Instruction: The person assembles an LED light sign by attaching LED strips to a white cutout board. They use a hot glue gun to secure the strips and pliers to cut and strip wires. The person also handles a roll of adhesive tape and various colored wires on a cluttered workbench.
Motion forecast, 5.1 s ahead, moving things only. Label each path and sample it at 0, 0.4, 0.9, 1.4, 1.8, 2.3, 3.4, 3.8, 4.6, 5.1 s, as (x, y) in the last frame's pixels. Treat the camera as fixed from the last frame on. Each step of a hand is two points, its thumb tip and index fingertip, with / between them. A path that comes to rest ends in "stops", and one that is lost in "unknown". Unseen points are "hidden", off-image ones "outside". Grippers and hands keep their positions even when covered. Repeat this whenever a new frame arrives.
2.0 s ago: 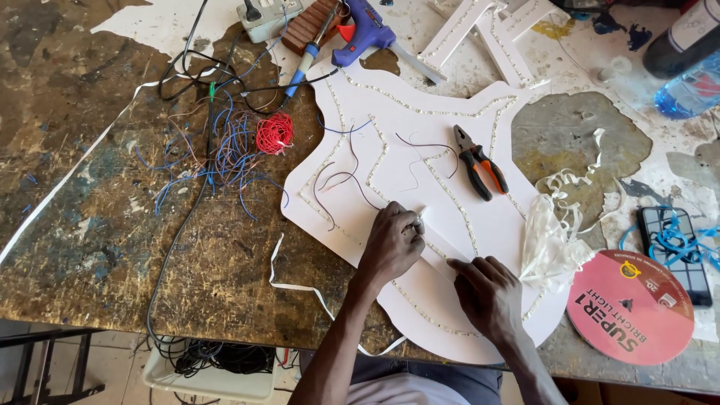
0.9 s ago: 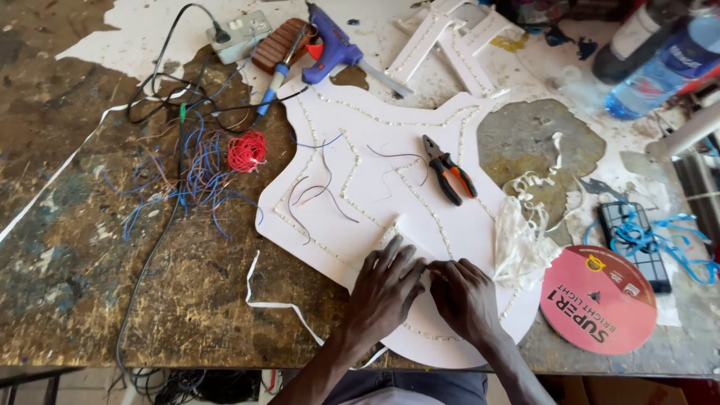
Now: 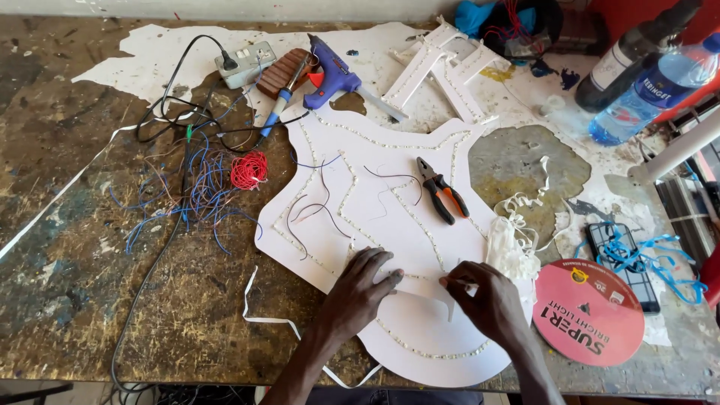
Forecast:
white letter I cutout: (405, 278) (403, 249) (413, 264) (399, 275) (399, 272) (394, 275) (386, 275) stops
pink Super1 LED reel: (587, 312) (597, 294) (631, 314) (602, 309) stops
tangled white LED strip: (513, 250) (513, 253) (529, 251) (516, 253) stops
left hand: (387, 286)/(400, 270) (387, 263)/(391, 248) (394, 275)/(404, 258) (380, 281)/(393, 263) (375, 280)/(397, 267) (388, 295)/(417, 275) (429, 283)/(430, 280) (427, 281)/(424, 283) (428, 280)/(428, 267) (426, 279)/(430, 268)
right hand: (444, 282)/(447, 285) (513, 266)/(512, 259) (508, 279)/(507, 248) (451, 286)/(431, 275) (465, 291)/(432, 277) (452, 289)/(428, 279) (448, 287)/(443, 284) (446, 275)/(441, 268) (444, 272)/(437, 251) (456, 274)/(445, 260)

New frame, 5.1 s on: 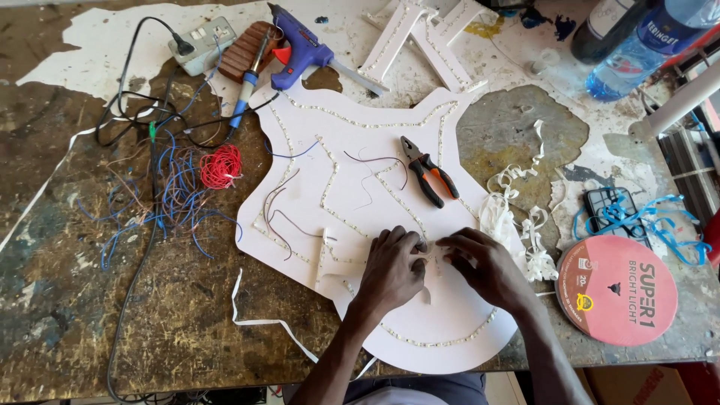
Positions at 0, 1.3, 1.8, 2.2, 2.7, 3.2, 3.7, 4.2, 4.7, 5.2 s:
white letter I cutout: (374, 267) (379, 285) (378, 286) (376, 286) (376, 287) (374, 287) (376, 287) (387, 313) (408, 310) (407, 312)
left hand: (420, 267)/(422, 256) (423, 255)/(422, 256) (424, 257)/(422, 257) (419, 256)/(432, 252) (420, 256)/(429, 253) (423, 257)/(424, 254) (422, 256)/(427, 249) (409, 261)/(416, 256) (398, 261)/(396, 251) (400, 257)/(395, 250)
right hand: (450, 260)/(437, 247) (436, 273)/(432, 262) (439, 276)/(431, 259) (442, 279)/(428, 260) (441, 283)/(430, 261) (436, 288)/(427, 267) (442, 292)/(438, 279) (441, 285)/(441, 275) (434, 255)/(433, 250) (428, 257)/(424, 241)

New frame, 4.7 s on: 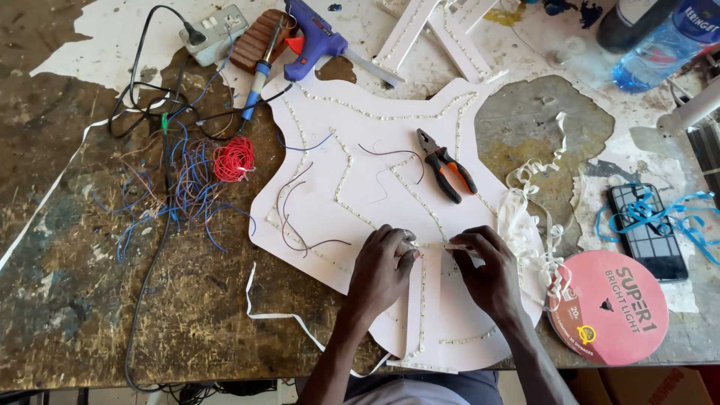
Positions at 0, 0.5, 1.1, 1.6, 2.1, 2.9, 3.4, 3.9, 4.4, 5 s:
orange and black pliers: (442, 163) (442, 163) (442, 163) (442, 163) (520, 201) (480, 272) (487, 275) (479, 270) (474, 267) (468, 262)
left hand: (414, 254)/(412, 244) (415, 249)/(410, 243) (437, 249)/(439, 248) (442, 250)/(448, 245) (448, 247)/(449, 243) stops
right hand: (451, 248)/(450, 243) (444, 251)/(441, 234) (473, 245)/(471, 231) (472, 198)/(478, 177) (518, 198)/(495, 176) (482, 296)/(487, 247) (477, 291)/(481, 268) (482, 293)/(474, 259) (471, 285)/(467, 259) (467, 279)/(465, 254)

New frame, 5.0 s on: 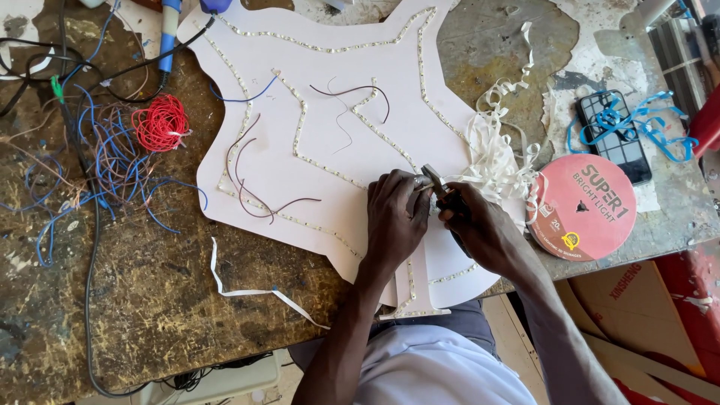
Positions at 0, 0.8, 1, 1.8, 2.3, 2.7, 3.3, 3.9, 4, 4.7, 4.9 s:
orange and black pliers: (448, 200) (452, 207) (451, 207) (450, 203) (453, 203) (454, 208) (453, 208) (483, 172) stops
left hand: (431, 187)/(429, 184) (429, 191)/(429, 190) (430, 192)/(430, 190) (429, 193)/(429, 191) (431, 194)/(429, 192) (430, 195)/(430, 195) (426, 195)/(428, 194) (427, 198)/(431, 184) (425, 198)/(429, 183) (414, 198)/(417, 195) (413, 198)/(415, 196)
right hand: (449, 219)/(443, 193) (442, 213)/(433, 191) (442, 211)/(430, 192) (437, 212)/(433, 196) (453, 223)/(448, 188) (453, 234)/(444, 220) (446, 226)/(449, 233) (483, 188)/(488, 158) (464, 189)/(458, 174) (435, 191)/(428, 194) (435, 193)/(427, 197)

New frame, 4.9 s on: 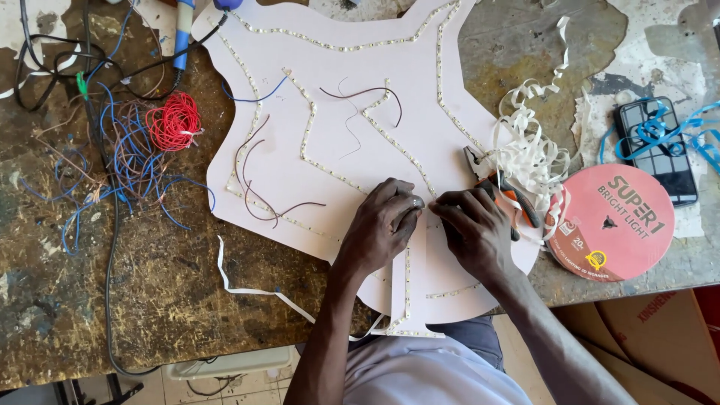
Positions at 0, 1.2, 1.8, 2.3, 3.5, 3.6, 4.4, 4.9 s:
white letter I cutout: (407, 271) (409, 271) (408, 271) (410, 273) (380, 267) (382, 255) (350, 210) (350, 210)
orange and black pliers: (494, 188) (494, 188) (494, 188) (494, 188) (534, 190) (573, 197) (557, 230) (545, 107)
tangled white LED strip: (526, 156) (526, 156) (526, 156) (526, 156) (526, 156) (526, 156) (526, 156) (525, 180)
short LED strip piece: hidden hidden hidden hidden hidden hidden (523, 190) (480, 182)
left hand: (417, 211)/(420, 209) (412, 215)/(414, 205) (404, 213)/(402, 210) (405, 213)/(400, 202) (408, 259)/(400, 216) (405, 250)/(398, 206) (527, 215)/(550, 171) (481, 179)/(492, 175)
right hand: (442, 207)/(433, 211) (442, 207)/(425, 205) (438, 212)/(419, 212) (436, 217)/(417, 214) (542, 198)/(543, 173) (579, 203)/(564, 162) (550, 257)/(548, 205) (534, 118)/(543, 98)

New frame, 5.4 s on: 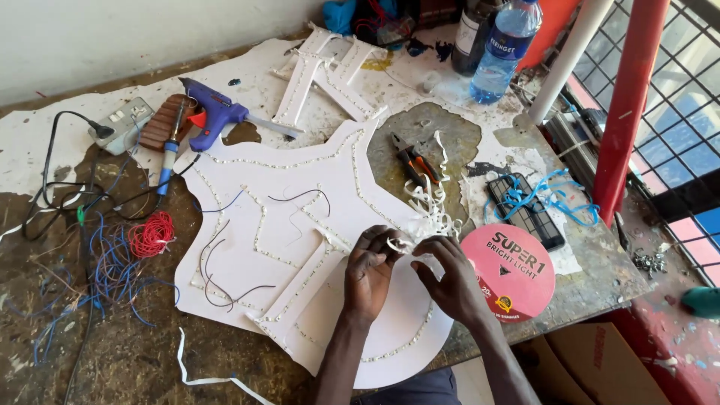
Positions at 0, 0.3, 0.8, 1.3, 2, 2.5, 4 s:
short LED strip piece: (401, 244) (384, 240) (386, 241) (395, 250) (397, 253) (415, 250) (412, 251)
left hand: (383, 254)/(384, 226) (358, 256)/(350, 227) (369, 252)/(382, 228) (379, 247)/(381, 241) (365, 233)/(366, 228) (389, 250)/(394, 222) (400, 243)/(400, 252)
right hand: (412, 261)/(415, 251) (404, 251)/(404, 250) (413, 251)/(409, 255) (422, 259)/(414, 261) (421, 269)/(422, 266) (432, 258)/(431, 255) (433, 265)/(423, 248)

